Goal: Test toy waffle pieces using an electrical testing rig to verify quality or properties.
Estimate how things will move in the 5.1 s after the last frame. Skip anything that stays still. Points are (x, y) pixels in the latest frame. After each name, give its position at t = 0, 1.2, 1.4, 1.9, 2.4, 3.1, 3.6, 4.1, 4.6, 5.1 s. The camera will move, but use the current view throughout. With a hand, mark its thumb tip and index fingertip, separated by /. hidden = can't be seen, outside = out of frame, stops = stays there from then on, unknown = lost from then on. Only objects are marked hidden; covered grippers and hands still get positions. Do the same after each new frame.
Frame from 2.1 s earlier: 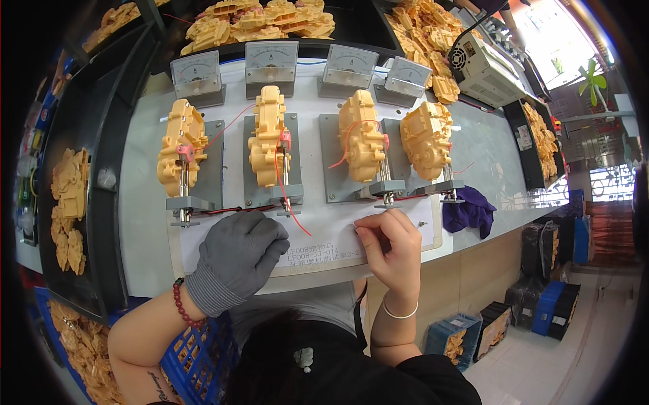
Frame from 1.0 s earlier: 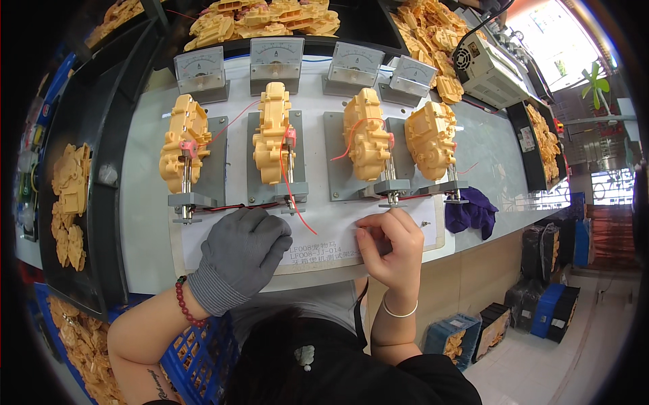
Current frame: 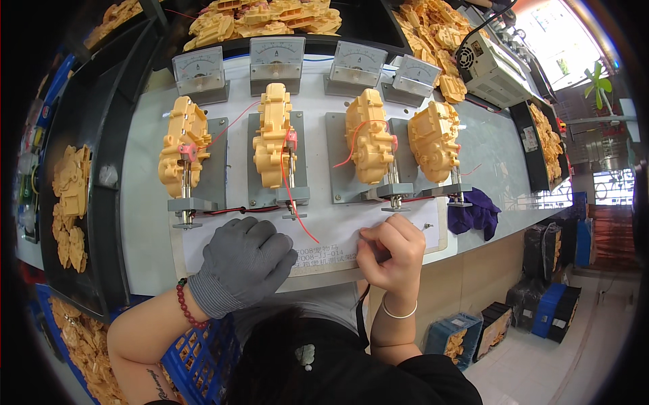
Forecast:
yellow plastic gearbox piece: (274, 135) (274, 135) (274, 135) (274, 135) (274, 135) (274, 135) (274, 135) (271, 121) hidden hidden
left hand: (288, 255)/(279, 248) (289, 250)/(282, 239) (289, 250)/(282, 240) (289, 258)/(284, 252) (290, 255)/(283, 248) (284, 242)/(282, 238) (281, 244)/(282, 214) (287, 106)/(268, 88) outside (355, 93)/(383, 98)

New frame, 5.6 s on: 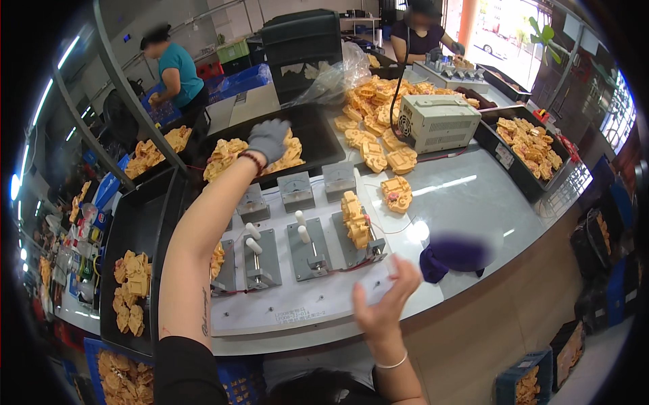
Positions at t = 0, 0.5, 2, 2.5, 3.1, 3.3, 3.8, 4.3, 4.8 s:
yellow plastic gearbox piece: hidden hidden hidden (133, 374) (197, 260) (244, 237) (251, 251) (253, 260) (246, 248)
left hand: (288, 149)/(289, 129) (347, 221)/(364, 217) (146, 395)/(139, 385) (133, 380)/(119, 370) (191, 265)/(189, 253) (238, 232)/(249, 225) (253, 270)/(272, 226) (280, 223)/(281, 201) (112, 329)/(132, 289)
right hand: (362, 280)/(392, 253) (368, 284)/(377, 266) (282, 291)/(286, 252) (301, 299)/(298, 273) (272, 311)/(266, 296) (270, 314)/(263, 296) (272, 315)/(265, 297) (274, 311)/(272, 292) (343, 282)/(365, 249)

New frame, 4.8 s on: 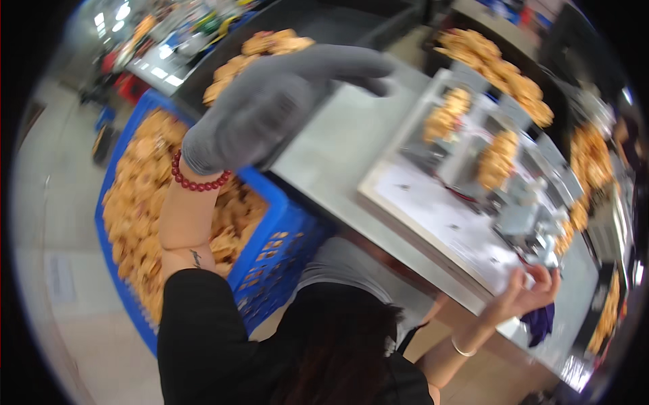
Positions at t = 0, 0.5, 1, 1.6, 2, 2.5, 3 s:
yellow plastic gearbox piece: hidden hidden (199, 175) (472, 167) (531, 172) (539, 173) (531, 196)
left hand: (286, 89)/(366, 63) (189, 190)/(188, 174) (193, 186)/(180, 174) (475, 186)/(524, 153) (545, 168)/(555, 175) (522, 243)/(555, 245) (262, 96)/(281, 44)
right hand: (518, 268)/(553, 268) (521, 274)/(538, 261) (518, 268)/(535, 255) (498, 262)/(513, 252) (497, 263)/(509, 257) (497, 266)/(511, 258) (538, 280)/(560, 277)

